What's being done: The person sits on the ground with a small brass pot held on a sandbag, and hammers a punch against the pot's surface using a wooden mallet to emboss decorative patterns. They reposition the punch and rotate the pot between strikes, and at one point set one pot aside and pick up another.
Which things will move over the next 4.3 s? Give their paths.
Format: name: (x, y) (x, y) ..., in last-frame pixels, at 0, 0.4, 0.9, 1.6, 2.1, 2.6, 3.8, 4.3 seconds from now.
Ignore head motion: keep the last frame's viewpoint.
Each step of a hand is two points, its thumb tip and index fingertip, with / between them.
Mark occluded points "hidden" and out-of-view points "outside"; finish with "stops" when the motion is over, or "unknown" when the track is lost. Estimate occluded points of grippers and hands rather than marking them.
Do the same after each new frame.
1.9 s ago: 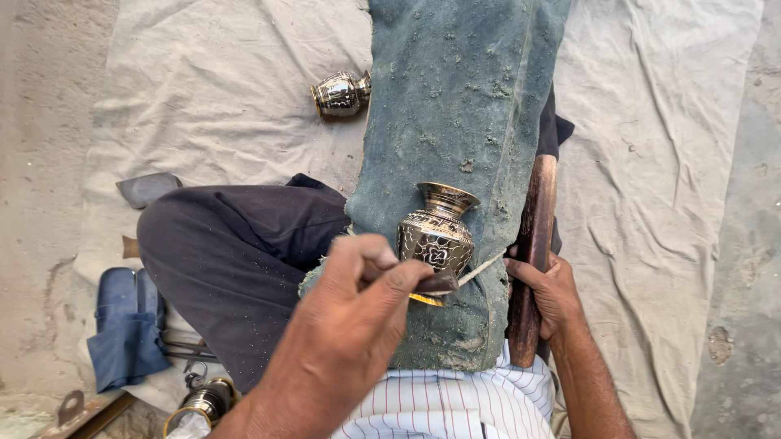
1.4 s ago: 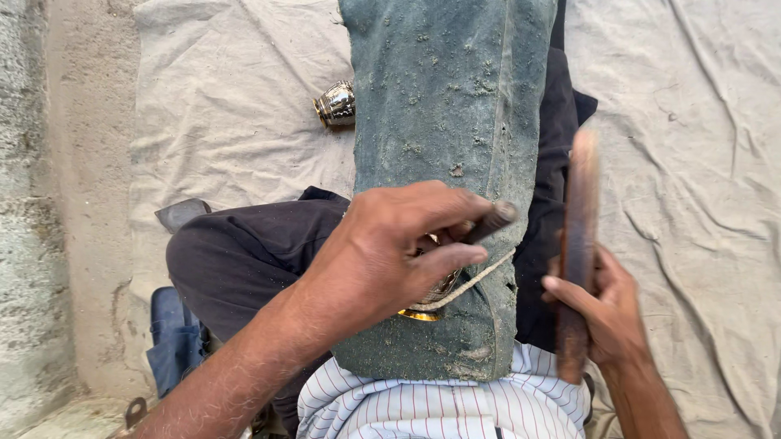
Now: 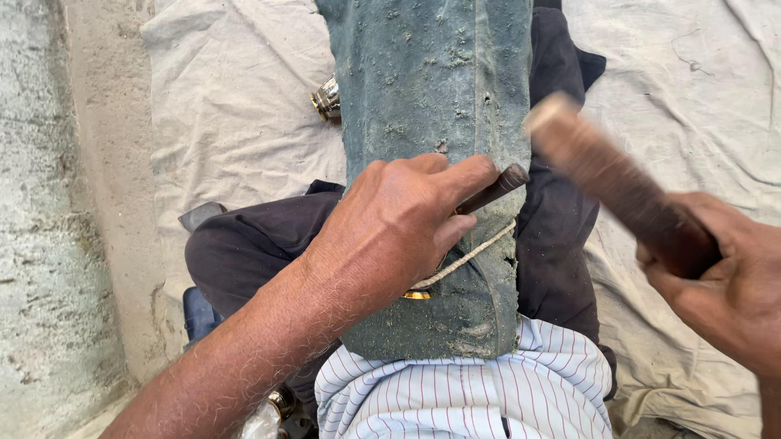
wooden mallet: (628, 189) (711, 158) (620, 193) (645, 167) (751, 169) (643, 166) (540, 194) (572, 181)
dark metal punch: (482, 195) (484, 195) (481, 196) (484, 194) (480, 189) (481, 190) (398, 139) (410, 165)
small engraved brass pot: (427, 271) (427, 271) (427, 271) (427, 271) (427, 271) (427, 271) (416, 240) (411, 241)
left hand: (468, 222)/(489, 179) (469, 223)/(493, 168) (475, 224)/(487, 177) (471, 225)/(486, 174) (475, 221)/(486, 171) (470, 223)/(484, 169) (425, 157)/(409, 112) (431, 198)/(423, 158)
right hand: (641, 259)/(642, 217) (638, 251)/(651, 210) (643, 242)/(644, 199) (650, 237)/(666, 195) (648, 239)/(673, 189) (656, 249)/(658, 219) (513, 285)/(515, 223) (522, 277)/(521, 220)

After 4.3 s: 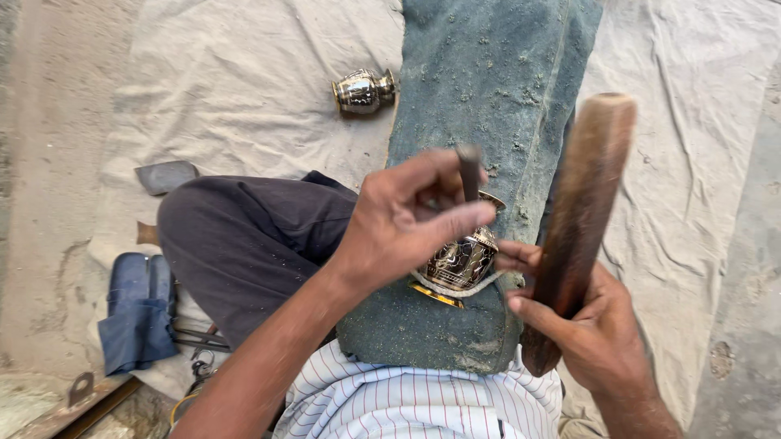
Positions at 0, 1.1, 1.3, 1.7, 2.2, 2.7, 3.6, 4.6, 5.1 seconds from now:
wooden mallet: (577, 232) (702, 288) (763, 272) (778, 265) outside (690, 317) (744, 263) (710, 277) (709, 281)
dark metal punch: (470, 185) (507, 243) (506, 242) (511, 244) (511, 250) (506, 258) (512, 239) stops
left hand: (484, 219)/(482, 182) (499, 272)/(517, 218) (498, 272)/(518, 219) (501, 272)/(525, 224) (500, 279)/(531, 229) (497, 279)/(527, 232) (501, 266)/(524, 220) stops
right hand: (519, 305)/(524, 255) (707, 354)/(727, 320) (710, 355)/(753, 326) (694, 366)/(724, 338) (694, 370)/(732, 341) (689, 381)/(726, 354) (686, 351)/(716, 319) (665, 358)/(689, 332) (675, 365)/(695, 337)

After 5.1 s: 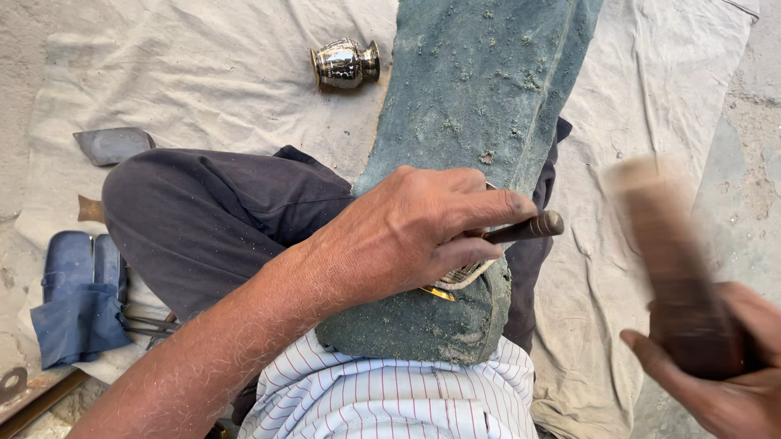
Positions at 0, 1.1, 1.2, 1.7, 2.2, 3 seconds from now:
wooden mallet: (677, 274) (676, 305) (686, 262) (633, 226) (686, 285) (654, 341)
dark metal punch: (512, 230) (489, 221) (491, 221) (486, 210) (509, 252) (511, 245)
left hand: (497, 260)/(528, 212) (480, 257)/(496, 201) (480, 256)/(495, 199) (482, 246)/(490, 192) (481, 273)/(524, 235) (494, 274)/(520, 229)
right hand: (641, 353)/(660, 327) (590, 345)/(619, 298) (595, 336)/(624, 309) (643, 294)/(668, 264) (610, 339)/(632, 332) (575, 359)/(605, 321)

